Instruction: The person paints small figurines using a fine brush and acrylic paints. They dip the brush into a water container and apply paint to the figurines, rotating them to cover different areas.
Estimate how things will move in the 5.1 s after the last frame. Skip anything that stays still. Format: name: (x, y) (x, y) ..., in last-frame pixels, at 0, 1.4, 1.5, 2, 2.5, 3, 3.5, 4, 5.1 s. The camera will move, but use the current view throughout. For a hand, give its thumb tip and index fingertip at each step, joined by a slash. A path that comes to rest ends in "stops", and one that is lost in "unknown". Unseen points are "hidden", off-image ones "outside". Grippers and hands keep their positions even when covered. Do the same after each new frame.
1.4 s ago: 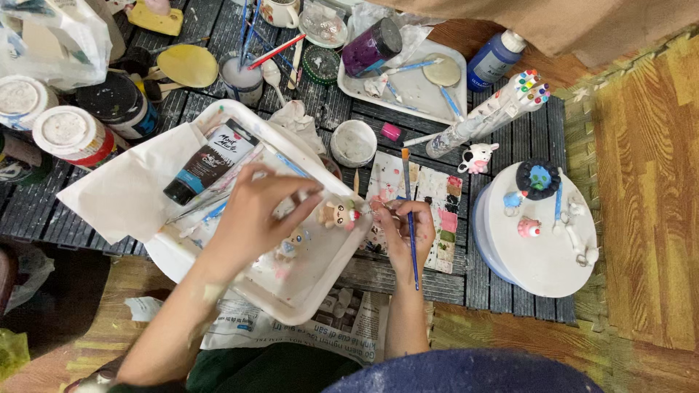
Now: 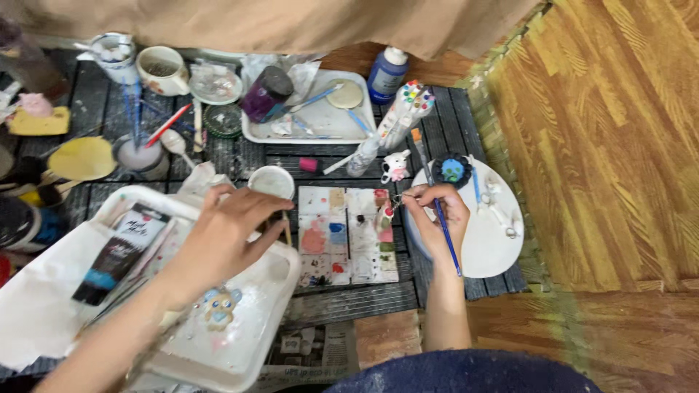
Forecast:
blue-handled paintbrush: (438, 204) (420, 136) (422, 135) (415, 133) (419, 134) (423, 136) (422, 137) (425, 135) (367, 227)
bear keychain figurine with red hat: (384, 219) (388, 125) (390, 123) (392, 126) (391, 127) (391, 131) (390, 133) (393, 133) (339, 150)
left hand: (282, 228)/(287, 205) (393, 110)/(390, 110) (392, 110)/(390, 110) (393, 116)/(392, 116) (394, 116)/(392, 113) (397, 118)/(395, 113) (392, 121)/(395, 113) (394, 118)/(391, 114) (262, 149)/(265, 146)
right hand: (405, 198)/(420, 201) (412, 128)/(419, 123) (410, 128)/(419, 123) (407, 121)/(417, 120) (404, 124)/(418, 121) (405, 127)/(422, 126) (406, 128)/(423, 127) (406, 127)/(423, 127) (344, 225)/(355, 222)

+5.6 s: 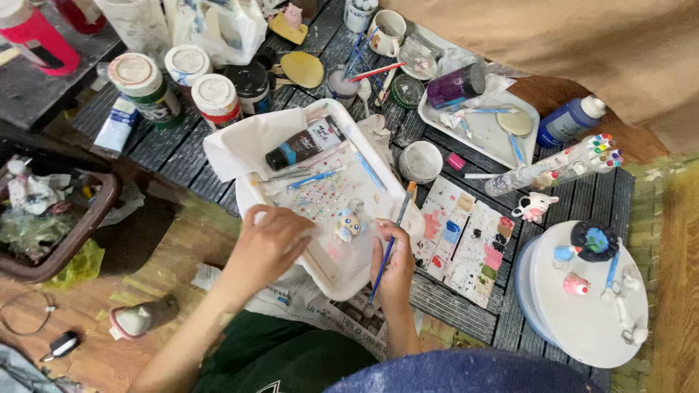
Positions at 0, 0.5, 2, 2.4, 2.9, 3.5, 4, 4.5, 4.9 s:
blue-handled paintbrush: (391, 242) (362, 244) (352, 260) (353, 258) (353, 259) (355, 258) (382, 247) (355, 234) (359, 233)
blue-eared keychain figurine: (347, 225) (347, 225) (347, 225) (347, 225) (309, 239) (309, 236) (306, 235) (305, 228) (305, 228)
left hand: (307, 240)/(309, 227) (288, 267)/(283, 230) (293, 218)/(310, 202) (297, 216)/(310, 206) (304, 225)/(315, 219) (308, 222)/(318, 215) (325, 195)/(324, 194) (281, 225)/(286, 210) (277, 235)/(295, 210)
right hand: (377, 239)/(386, 232) (346, 241)/(353, 236) (334, 254)/(342, 251) (335, 254)/(343, 250) (336, 253)/(343, 249) (341, 251)/(345, 248) (366, 236)/(378, 239) (343, 235)/(350, 231) (345, 230)/(353, 228)

